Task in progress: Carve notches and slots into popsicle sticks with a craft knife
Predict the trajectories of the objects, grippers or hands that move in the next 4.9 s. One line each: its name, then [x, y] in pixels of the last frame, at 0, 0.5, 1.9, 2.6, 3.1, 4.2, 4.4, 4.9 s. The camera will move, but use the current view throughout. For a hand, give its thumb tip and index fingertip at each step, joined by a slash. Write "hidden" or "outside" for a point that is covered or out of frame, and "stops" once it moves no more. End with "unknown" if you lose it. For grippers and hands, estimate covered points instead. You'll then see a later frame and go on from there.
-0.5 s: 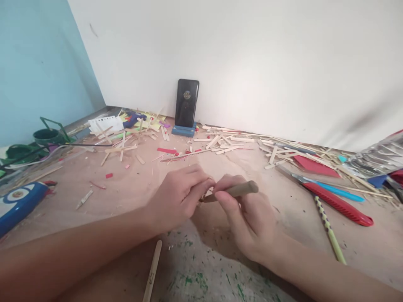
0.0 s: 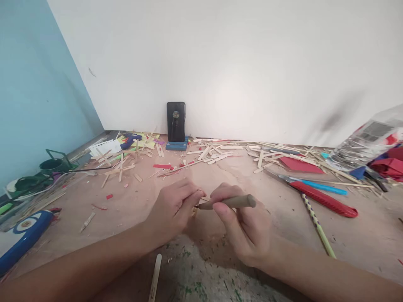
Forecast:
craft knife with olive-brown handle: [224, 203] [212, 200] [213, 203] [213, 201] [219, 204] [217, 207] [219, 204] [208, 202]

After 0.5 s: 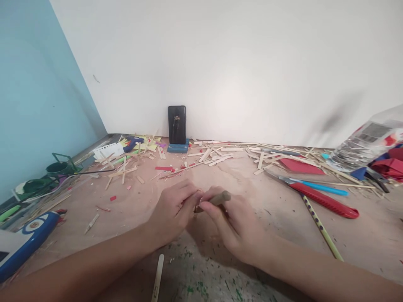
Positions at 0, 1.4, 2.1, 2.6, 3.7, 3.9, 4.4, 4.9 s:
craft knife with olive-brown handle: [212, 201] [213, 204] [213, 203] [219, 205] [217, 208] [219, 206] [208, 203] [220, 207]
right hand: [207, 205]/[203, 212] [208, 205]/[207, 214] [210, 203]/[210, 215] [210, 206]/[208, 217] [205, 209]/[205, 218] [206, 207]/[204, 215] [204, 204]/[203, 214] [207, 207]/[205, 217]

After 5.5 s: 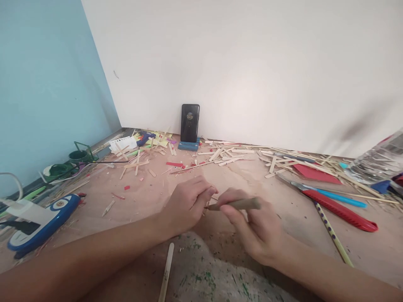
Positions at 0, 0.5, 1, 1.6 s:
craft knife with olive-brown handle: [232, 205] [225, 194] [229, 196] [234, 197]
right hand: [219, 202]/[216, 209] [220, 194]/[216, 204] [220, 196]/[216, 204] [224, 199]/[220, 201]

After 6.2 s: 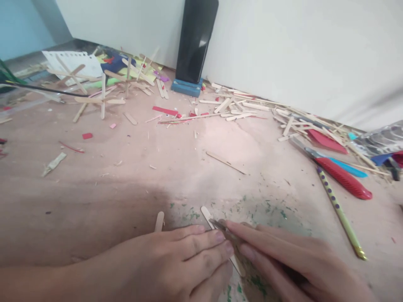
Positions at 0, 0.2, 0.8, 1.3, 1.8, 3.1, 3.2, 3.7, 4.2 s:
craft knife with olive-brown handle: hidden [244, 248] [238, 248] [239, 250] [236, 249] [235, 251] [235, 250] [253, 237] [256, 219]
left hand: [212, 290]/[230, 267] [211, 295]/[232, 269] [217, 291]/[230, 261] [219, 291]/[232, 265] [219, 289]/[229, 260] [217, 288]/[229, 260] [215, 289]/[228, 262] [214, 290]/[230, 258] [216, 288]/[227, 263]

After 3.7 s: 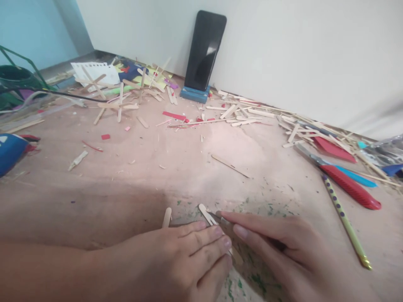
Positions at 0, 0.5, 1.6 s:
craft knife with olive-brown handle: [253, 234] [257, 219] [293, 218]
notched popsicle stick: [220, 233] [221, 234] [189, 289]
left hand: [216, 280]/[232, 255] [218, 277]/[228, 259] [180, 245]/[193, 252]
right hand: [234, 227]/[222, 243] [237, 211]/[221, 209] [281, 212]/[264, 204]

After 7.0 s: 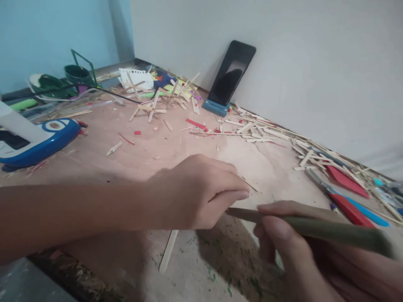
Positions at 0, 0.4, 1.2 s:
craft knife with olive-brown handle: [296, 226] [301, 223] [266, 213]

